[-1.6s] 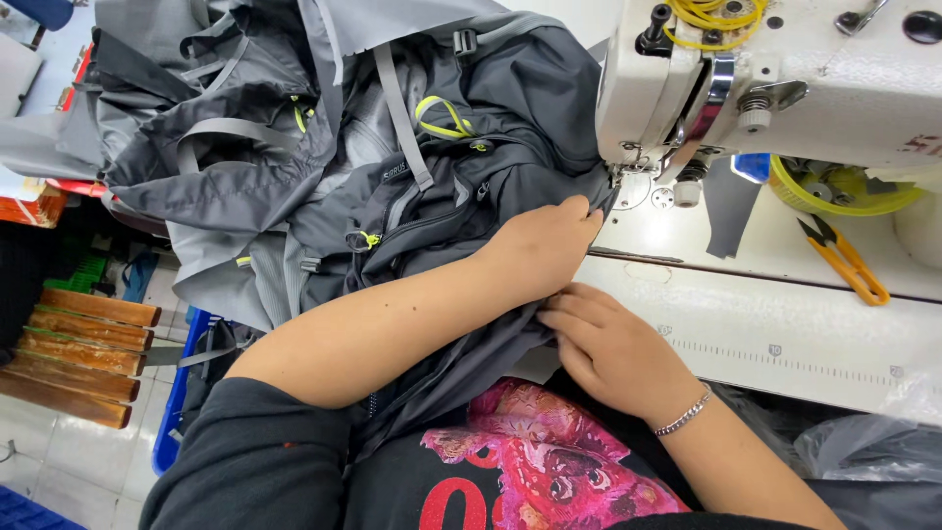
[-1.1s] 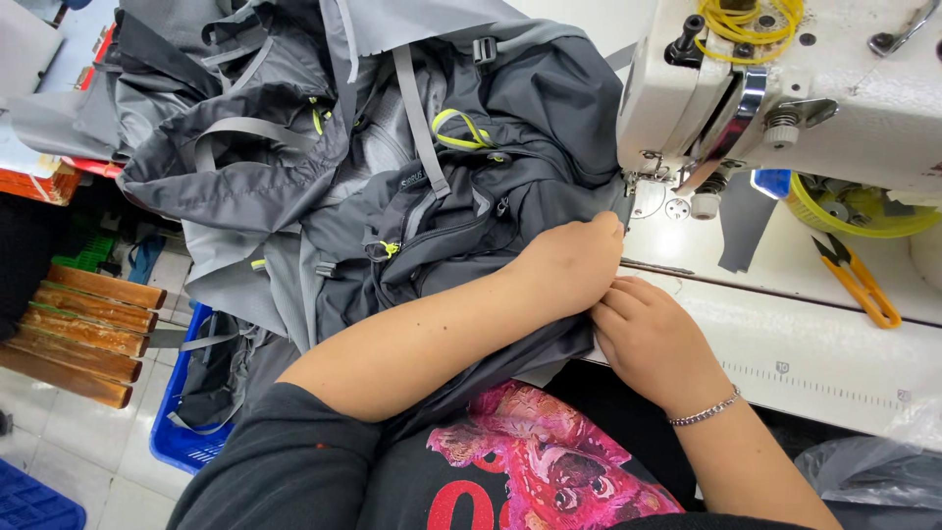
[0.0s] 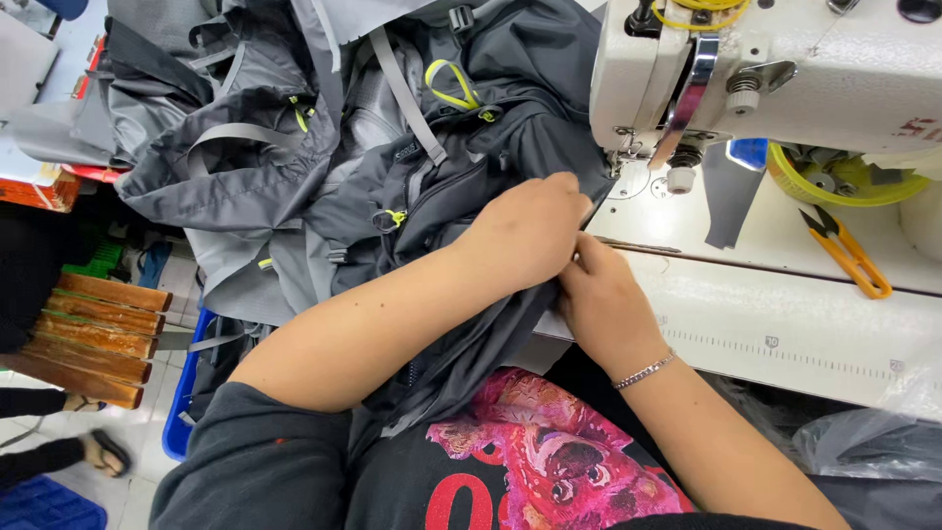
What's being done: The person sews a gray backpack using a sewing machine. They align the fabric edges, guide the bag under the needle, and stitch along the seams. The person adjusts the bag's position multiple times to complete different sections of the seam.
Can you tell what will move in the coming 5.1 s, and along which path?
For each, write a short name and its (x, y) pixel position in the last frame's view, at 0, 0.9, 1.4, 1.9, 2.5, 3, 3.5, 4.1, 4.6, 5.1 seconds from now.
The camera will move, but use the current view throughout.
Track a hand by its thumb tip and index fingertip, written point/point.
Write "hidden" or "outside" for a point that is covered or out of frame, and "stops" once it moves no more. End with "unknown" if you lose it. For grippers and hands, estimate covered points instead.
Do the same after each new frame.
gray backpack: (400, 169) (400, 185) (400, 180) (406, 165) (404, 160) (405, 161) (407, 166) (408, 165) (412, 141) (417, 127)
left hand: (551, 203)/(545, 233) (589, 262)/(563, 273) (593, 238)/(571, 253) (612, 207)/(594, 224) (534, 232)/(530, 252) (555, 272)/(559, 255) (577, 284)/(589, 253) (598, 266)/(594, 250) (603, 219)/(590, 219) (606, 202)/(586, 220)
right hand: (564, 276)/(552, 255) (578, 320)/(572, 307) (582, 311)/(579, 304) (585, 283)/(587, 277) (574, 302)/(569, 287) (567, 329)/(555, 302) (563, 331)/(566, 320) (585, 323)/(580, 314) (588, 288)/(582, 280) (602, 276)/(578, 262)

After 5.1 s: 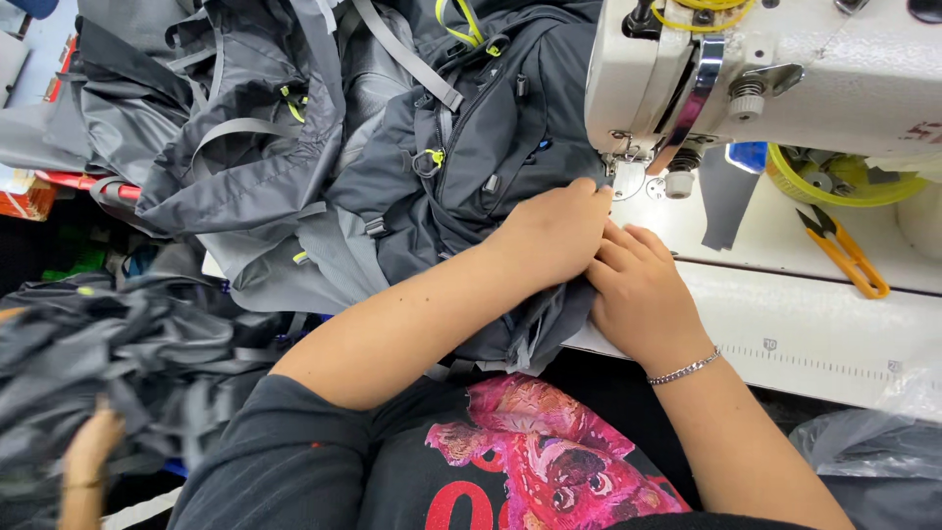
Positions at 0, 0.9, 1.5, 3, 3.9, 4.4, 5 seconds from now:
gray backpack: (409, 125) (404, 132) (404, 129) (404, 136) (403, 131) (408, 105) (400, 95)
left hand: (606, 200)/(585, 219) (568, 274)/(573, 276) (588, 272)/(588, 266) (585, 292)/(581, 293) (588, 282)/(590, 283) (592, 236)/(593, 240) (576, 243)/(580, 236)
right hand: (602, 275)/(577, 261) (588, 303)/(563, 280) (568, 299)/(551, 267) (575, 337)/(569, 318) (580, 310)/(588, 322) (586, 276)/(588, 272) (577, 275)/(572, 260)

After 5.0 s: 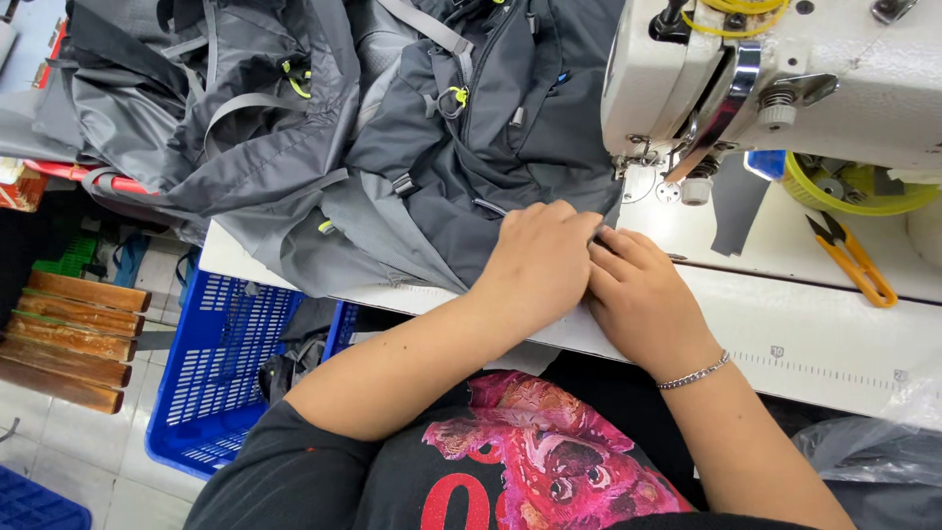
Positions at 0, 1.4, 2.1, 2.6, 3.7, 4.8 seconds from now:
gray backpack: (405, 91) (404, 67) (405, 64) (400, 62) (400, 73) (401, 91)
left hand: (582, 246)/(586, 239) (595, 222)/(589, 228) (602, 215)/(596, 222) (601, 199)/(596, 204) (580, 208)/(599, 200) (573, 217)/(596, 200)
right hand: (582, 278)/(578, 263) (563, 276)/(569, 258) (573, 269)/(572, 252) (591, 251)/(589, 239) (619, 223)/(619, 207) (620, 229)/(622, 209)

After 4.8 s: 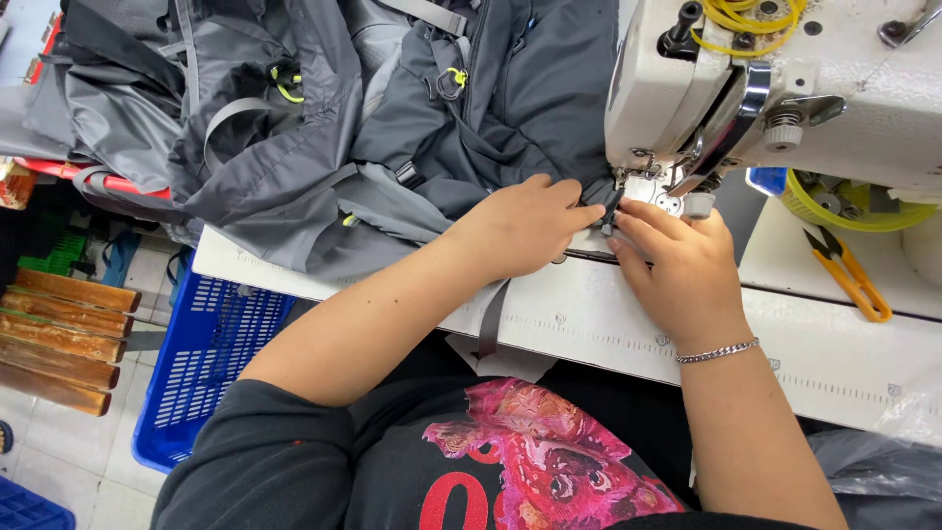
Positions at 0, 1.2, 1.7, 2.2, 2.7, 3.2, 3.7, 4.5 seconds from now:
gray backpack: (400, 96) (392, 106) (395, 112) (397, 113) (399, 113) (405, 123) (406, 129) (400, 130)
left hand: (570, 225)/(593, 209) (562, 208)/(599, 201) (572, 221)/(594, 206) (567, 208)/(597, 200) (573, 214)/(581, 223) (580, 214)/(585, 227) (590, 210)/(601, 197) (609, 199)/(597, 208)
right hand: (617, 238)/(619, 219) (639, 204)/(639, 206) (632, 225)/(629, 223) (625, 223)/(622, 221) (624, 233)/(619, 230) (638, 232)/(633, 218) (639, 226)/(633, 205) (632, 216)/(624, 198)

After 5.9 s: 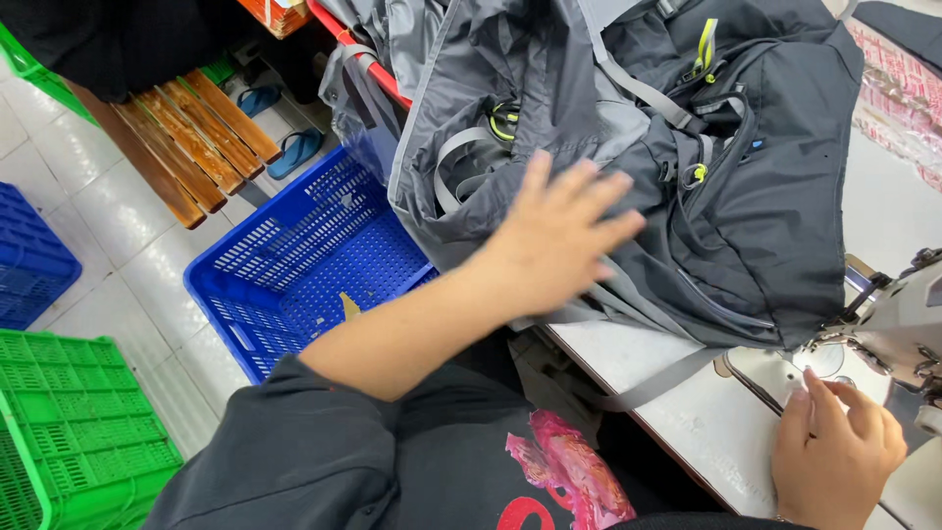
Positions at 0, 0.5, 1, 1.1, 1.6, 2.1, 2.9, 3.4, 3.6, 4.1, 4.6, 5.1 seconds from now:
gray backpack: (633, 162) (628, 148) (679, 146) (678, 149) (691, 175) (720, 189) (709, 208) (728, 199) (740, 193) (758, 187) (765, 188) (739, 213)
left hand: (606, 274)/(638, 219) (500, 204)/(500, 190) (617, 340)/(627, 302) (629, 348)/(637, 302) (579, 296)/(575, 240) (605, 247)/(647, 233) (748, 362)/(770, 333) (782, 340)/(802, 319) (794, 334)/(806, 318) (813, 333)/(797, 322) (815, 331)/(802, 320) (641, 347)/(659, 326)
right hand: (807, 391)/(811, 375) (603, 332)/(641, 285) (802, 134)/(919, 66) (727, 158)/(765, 149) (678, 328)/(670, 309) (607, 431)/(626, 451) (693, 427)/(730, 398) (723, 395)/(760, 380) (726, 386)/(769, 374) (740, 376)/(779, 364) (742, 376)/(777, 368) (701, 397)/(741, 390)

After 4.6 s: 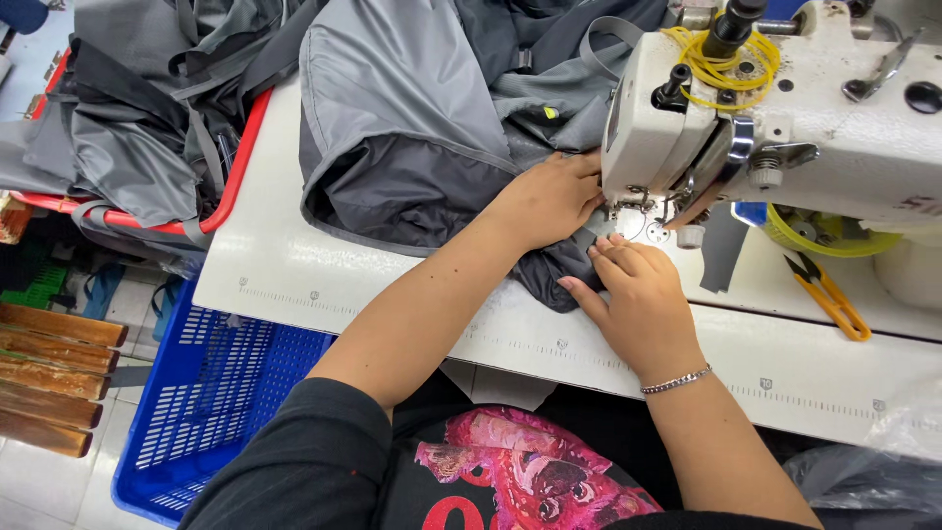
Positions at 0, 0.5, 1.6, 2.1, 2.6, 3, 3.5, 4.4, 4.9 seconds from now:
gray backpack: (483, 110) (461, 151) (467, 148) (467, 146) (463, 151) (465, 158) (466, 165) (464, 161) (465, 156)
short gray webbing strip: hidden hidden (622, 251) (622, 251) (630, 251) (613, 249) (591, 237) (591, 230) (591, 251)
left hand: (606, 198)/(599, 193) (468, 313)/(476, 283) (584, 266)/(596, 256) (579, 278)/(607, 263) (604, 294)/(615, 250) (581, 244)/(577, 201) (589, 250)/(583, 197) (571, 211)/(586, 206) (570, 237)/(594, 232)
right hand: (566, 279)/(588, 252) (543, 321)/(570, 292) (725, 260)/(721, 262) (772, 226)/(806, 210) (628, 306)/(625, 301) (594, 304)/(590, 285) (596, 275)/(606, 249) (593, 281)/(590, 256) (593, 280)/(602, 271)

